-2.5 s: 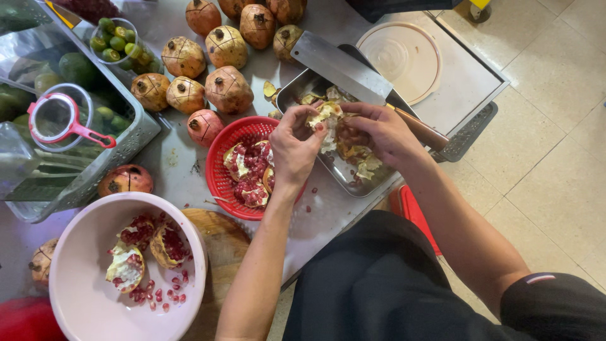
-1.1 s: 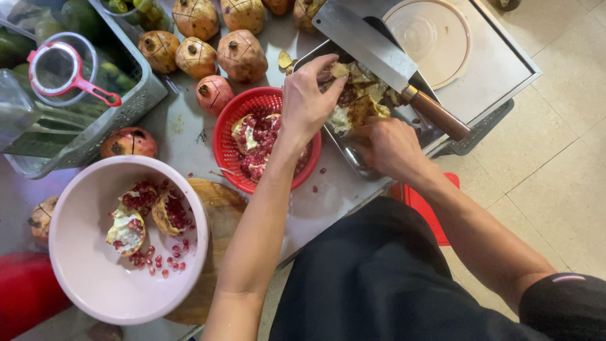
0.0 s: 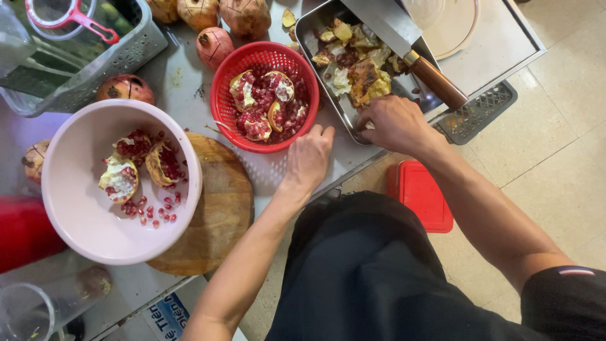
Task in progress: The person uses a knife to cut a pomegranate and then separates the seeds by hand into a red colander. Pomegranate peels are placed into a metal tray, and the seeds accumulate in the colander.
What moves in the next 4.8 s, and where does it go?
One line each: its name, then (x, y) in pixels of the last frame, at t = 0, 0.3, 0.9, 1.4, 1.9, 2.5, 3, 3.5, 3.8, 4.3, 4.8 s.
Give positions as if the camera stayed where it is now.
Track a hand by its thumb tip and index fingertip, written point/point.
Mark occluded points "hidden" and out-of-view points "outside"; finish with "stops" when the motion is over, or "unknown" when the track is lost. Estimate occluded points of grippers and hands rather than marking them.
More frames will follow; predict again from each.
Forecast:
left hand: (321, 140)/(325, 139) (314, 159)/(314, 148) (310, 158)/(308, 153) (312, 160)/(314, 150) (283, 118)/(278, 101) (359, 147)/(346, 143) (284, 92)/(279, 85) (267, 49)/(265, 44) (249, 46)/(247, 40) (242, 41)/(241, 34) (290, 47)/(289, 39)
right hand: (366, 133)/(361, 129) (369, 131)/(371, 127) (376, 97)/(370, 103) (310, 75)/(289, 69) (355, 122)/(349, 111) (378, 153)/(374, 143) (371, 162)/(369, 146) (312, 28)/(318, 24) (319, 28)/(330, 27) (339, 37)/(337, 28) (332, 48)/(336, 40)

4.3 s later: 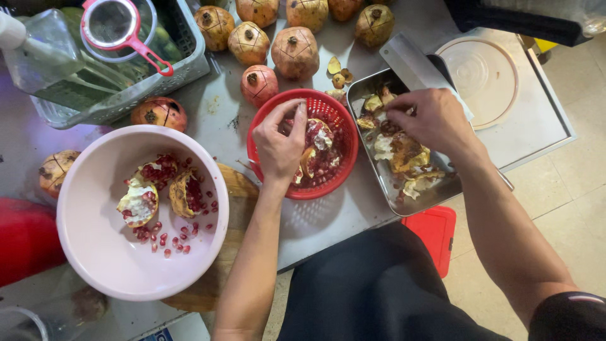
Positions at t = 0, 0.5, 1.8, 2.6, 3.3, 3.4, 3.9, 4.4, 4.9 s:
yellow pomegranate rind piece with white pith: hidden hidden hidden hidden (410, 130) (400, 120) (401, 137) stops
large yellow-brown pomegranate peel: (408, 153) (408, 153) (408, 153) (408, 153) (424, 149) stops
left hand: (302, 107)/(300, 100) (347, 121)/(346, 113) (359, 85)/(357, 72) (408, 165)/(408, 161) (399, 150)/(395, 148) (395, 143)/(393, 138) (396, 177)/(399, 171) (405, 176)/(406, 173) (413, 157)/(412, 153)
right hand: (387, 112)/(385, 103) (380, 121)/(383, 113) (389, 122)/(386, 116) (420, 166)/(426, 159) (415, 192)/(411, 188) (414, 191)/(413, 190) (424, 186)/(421, 176) (446, 174)/(440, 168) (423, 191)/(423, 181)

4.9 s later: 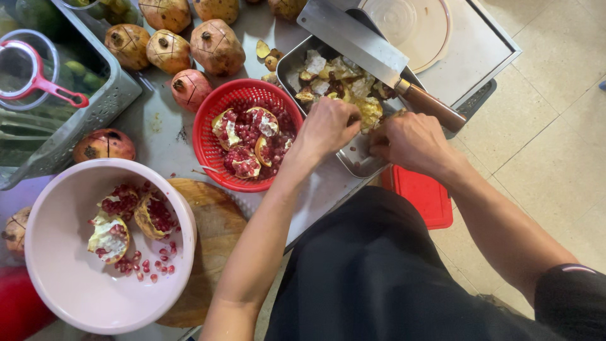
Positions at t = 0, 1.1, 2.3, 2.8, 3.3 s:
yellow pomegranate rind piece with white pith: (335, 104) (335, 104) (333, 105) (340, 95) (342, 88)
left hand: (359, 120)/(358, 116) (286, 124)/(287, 115) (320, 99)/(317, 97) (330, 85)/(330, 80) (332, 78)/(332, 70)
right hand: (377, 152)/(376, 143) (336, 138)/(337, 130) (360, 108)/(360, 98) (355, 106)/(356, 95) (372, 86)/(362, 86)

